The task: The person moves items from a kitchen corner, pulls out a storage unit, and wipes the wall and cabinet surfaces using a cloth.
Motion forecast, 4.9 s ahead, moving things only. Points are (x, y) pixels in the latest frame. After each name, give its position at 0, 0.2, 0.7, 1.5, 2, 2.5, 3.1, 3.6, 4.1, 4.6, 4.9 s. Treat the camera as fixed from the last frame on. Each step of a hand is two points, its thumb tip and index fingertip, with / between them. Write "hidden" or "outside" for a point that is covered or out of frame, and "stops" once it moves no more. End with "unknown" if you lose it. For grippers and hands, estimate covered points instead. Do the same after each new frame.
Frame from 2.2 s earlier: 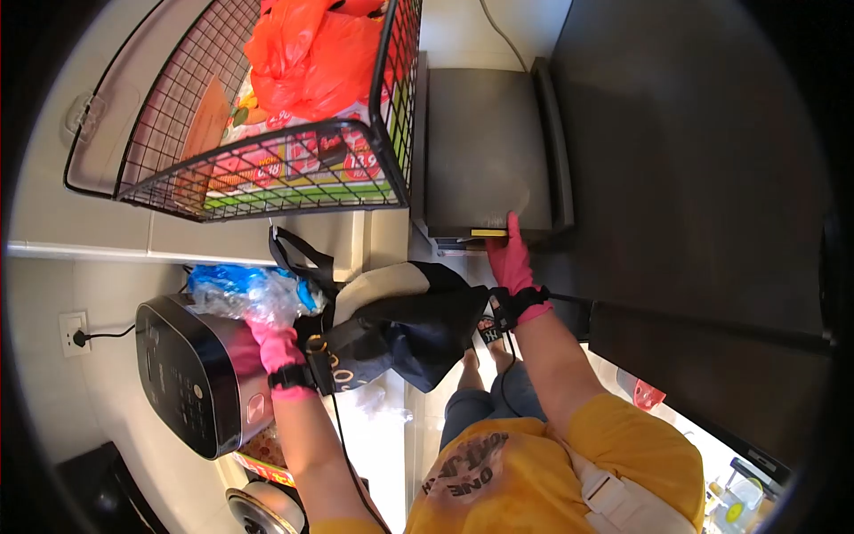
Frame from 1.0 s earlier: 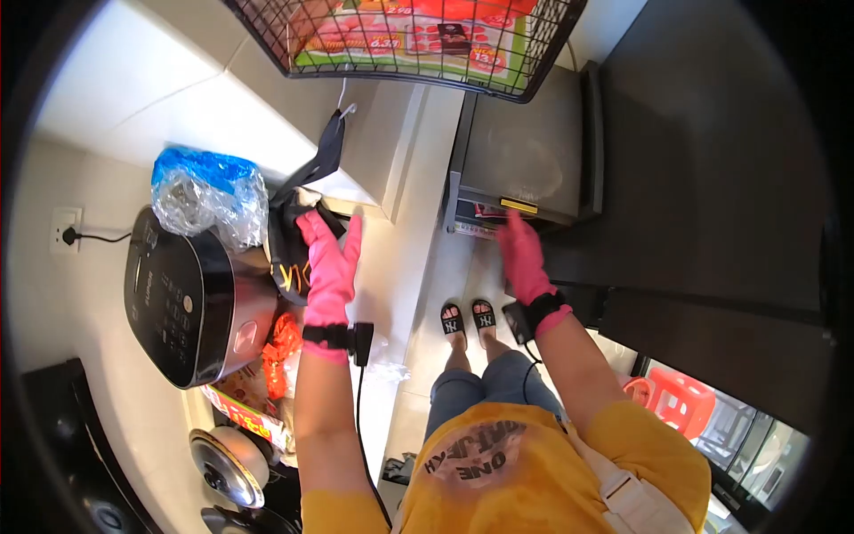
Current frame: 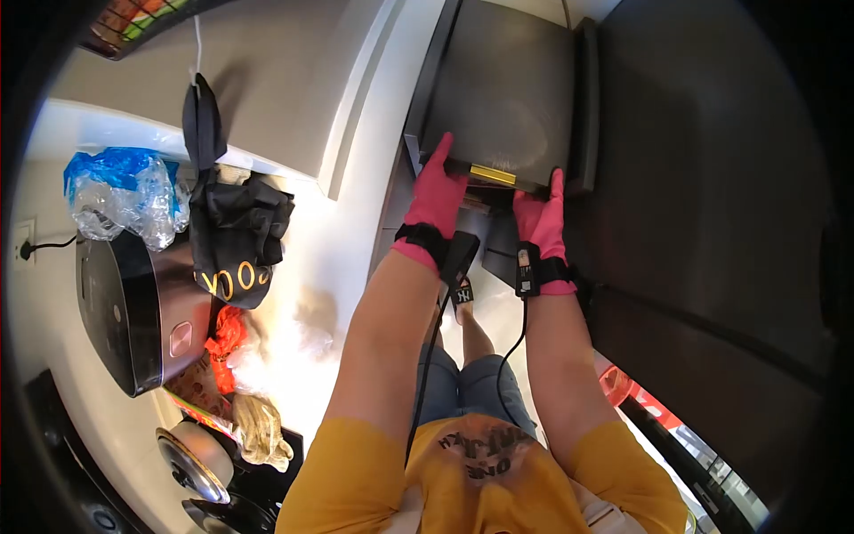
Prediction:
dark gray storage unit: (504, 96) (505, 98) (501, 109) (493, 141) (483, 171) (476, 213) (465, 269) (447, 317) (454, 329) (451, 334) (451, 340)
left hand: (464, 164)/(450, 139) (456, 153)/(449, 136) (439, 152)/(444, 152) (427, 210)/(429, 202) (415, 250)/(417, 241) (409, 304)/(412, 292) (391, 361)/(396, 349) (383, 403)/(395, 387) (398, 444)/(399, 434) (305, 354)/(287, 341) (365, 398)/(339, 391)
right hand: (560, 173)/(549, 164) (558, 172)/(548, 164) (554, 187)/(541, 178) (544, 238)/(532, 227) (530, 280)/(520, 267) (516, 327)/(507, 314) (493, 377)/(487, 369) (469, 420)/(459, 410) (524, 421)/(518, 409) (504, 430)/(525, 394) (498, 424)/(520, 390)

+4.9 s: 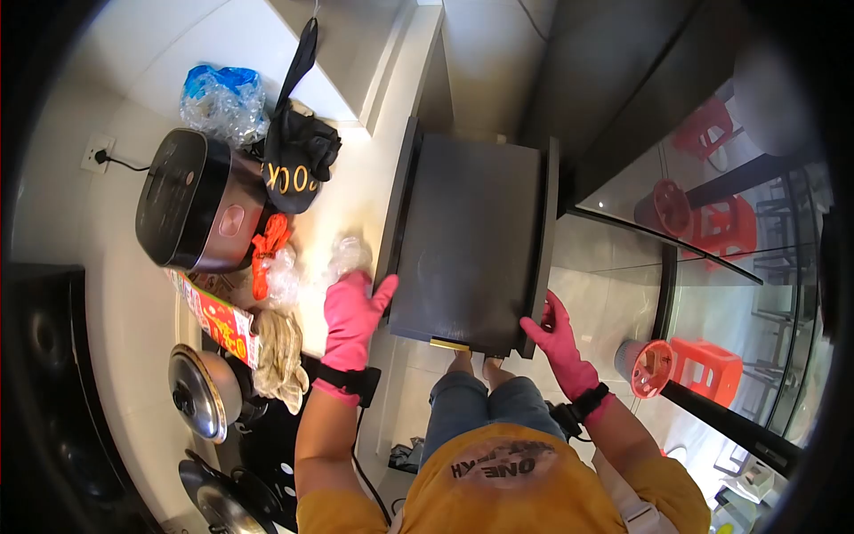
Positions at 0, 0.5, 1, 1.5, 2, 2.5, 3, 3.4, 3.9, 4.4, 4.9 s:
dark gray storage unit: (470, 243) (467, 242) (470, 262) (469, 288) (465, 337) (471, 343) (527, 356) (576, 363) (621, 352) (649, 334) (649, 334)
left hand: (389, 282)/(365, 280) (321, 265)/(287, 256) (388, 335)/(358, 314) (389, 354)/(368, 324) (402, 423)/(383, 406) (428, 443)/(418, 425) (543, 472)/(536, 461) (543, 441)/(539, 440) (573, 423)/(572, 416) (618, 422)/(609, 416) (522, 437)/(531, 441)
right hand: (524, 323)/(541, 290) (516, 319)/(542, 292) (523, 341)/(542, 329) (515, 381)/(532, 365) (522, 430)/(543, 408) (534, 443)/(563, 410) (630, 416)/(635, 385) (683, 393)/(679, 368) (710, 354)/(709, 334) (682, 430)/(686, 413) (629, 443)/(630, 432)

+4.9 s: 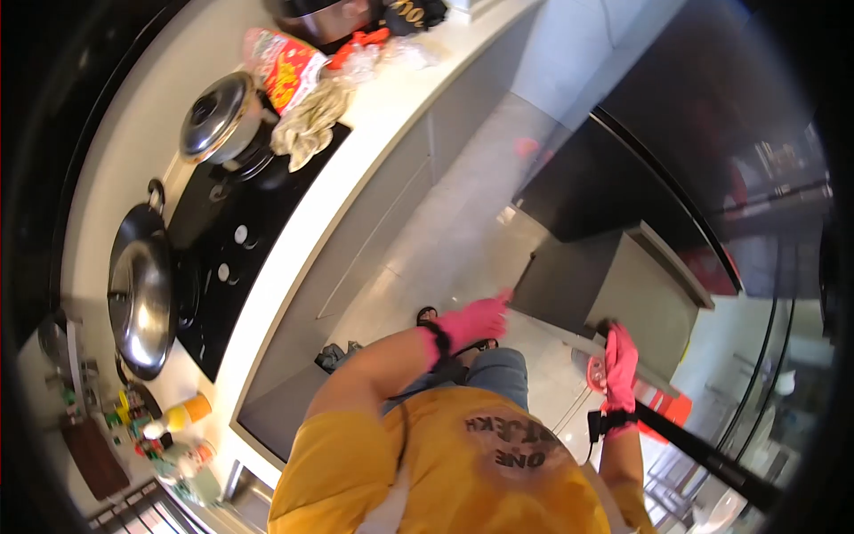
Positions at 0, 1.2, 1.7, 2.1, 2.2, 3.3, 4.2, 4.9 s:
beige cleaning cloth: (310, 123) (310, 123) (310, 123) (310, 123) (310, 123) (221, 209) (275, 448) (513, 186)
left hand: (505, 291)/(507, 314) (433, 322)/(434, 336) (373, 412)/(383, 412) (332, 433)/(355, 431) (325, 444)/(354, 443) (365, 511)/(389, 493) (265, 474)/(256, 454) (500, 206)/(498, 186)
right hand: (614, 336)/(615, 328) (623, 346)/(630, 329) (600, 302)/(606, 277) (506, 288)/(498, 267) (471, 264)/(460, 239) (174, 234)/(169, 223) (266, 396)/(247, 362) (512, 197)/(508, 187)

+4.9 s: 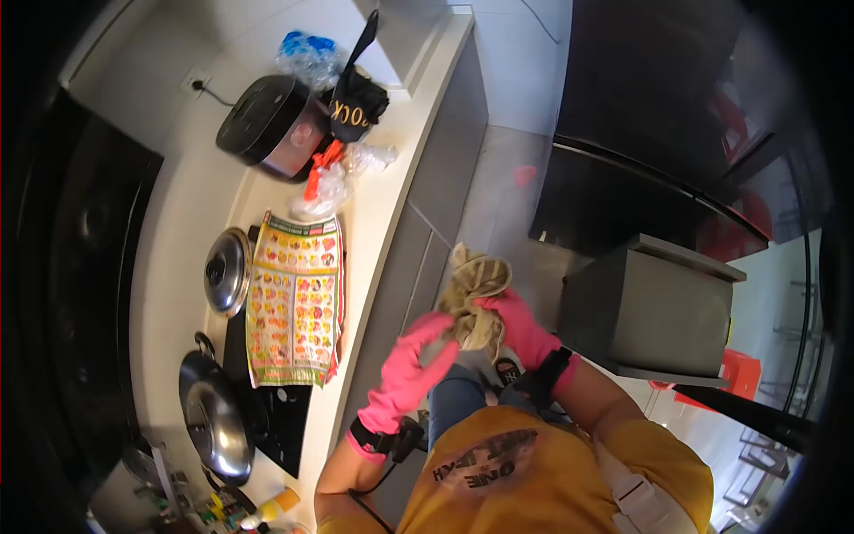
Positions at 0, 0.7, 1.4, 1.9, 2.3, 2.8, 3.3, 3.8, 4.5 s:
beige cleaning cloth: (474, 296) (431, 187) (441, 174) (465, 180) (461, 201) (443, 131) (452, 88) (458, 146) (471, 79)
left hand: (452, 352)/(448, 326) (406, 149)/(398, 122) (406, 153)/(391, 133) (407, 152)/(399, 132) (408, 149)/(400, 129) (403, 154)/(391, 132) (394, 159)/(384, 137) (399, 155)/(389, 129) (421, 113)/(417, 101)
right hand: (478, 303)/(475, 284) (421, 188)/(434, 180) (429, 166)/(434, 170) (462, 162)/(454, 162) (463, 175)/(455, 177) (464, 123)/(448, 109) (462, 75)/(445, 68) (464, 141)/(447, 133) (482, 78)/(473, 71)

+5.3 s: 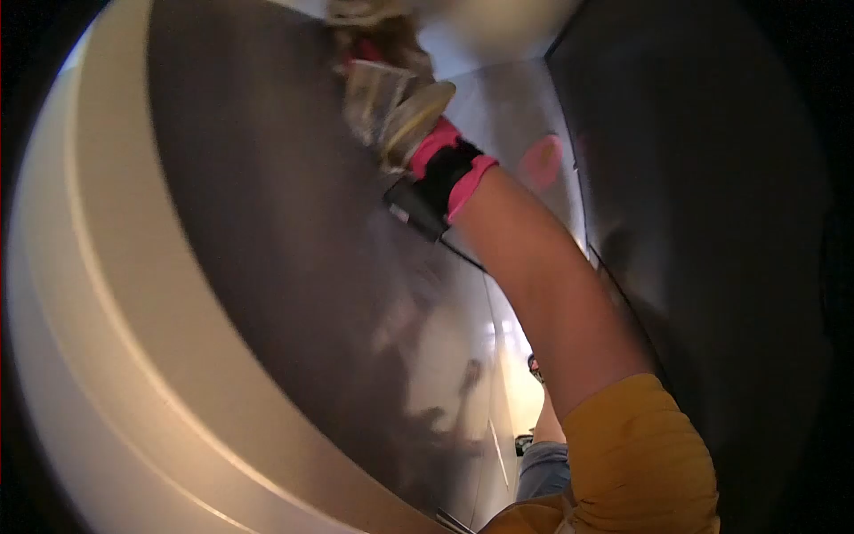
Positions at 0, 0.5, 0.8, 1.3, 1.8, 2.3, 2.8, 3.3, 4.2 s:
beige cleaning cloth: (465, 272) (481, 312) (415, 385) (480, 265) (527, 385) outside (540, 515) (421, 408) (464, 436)

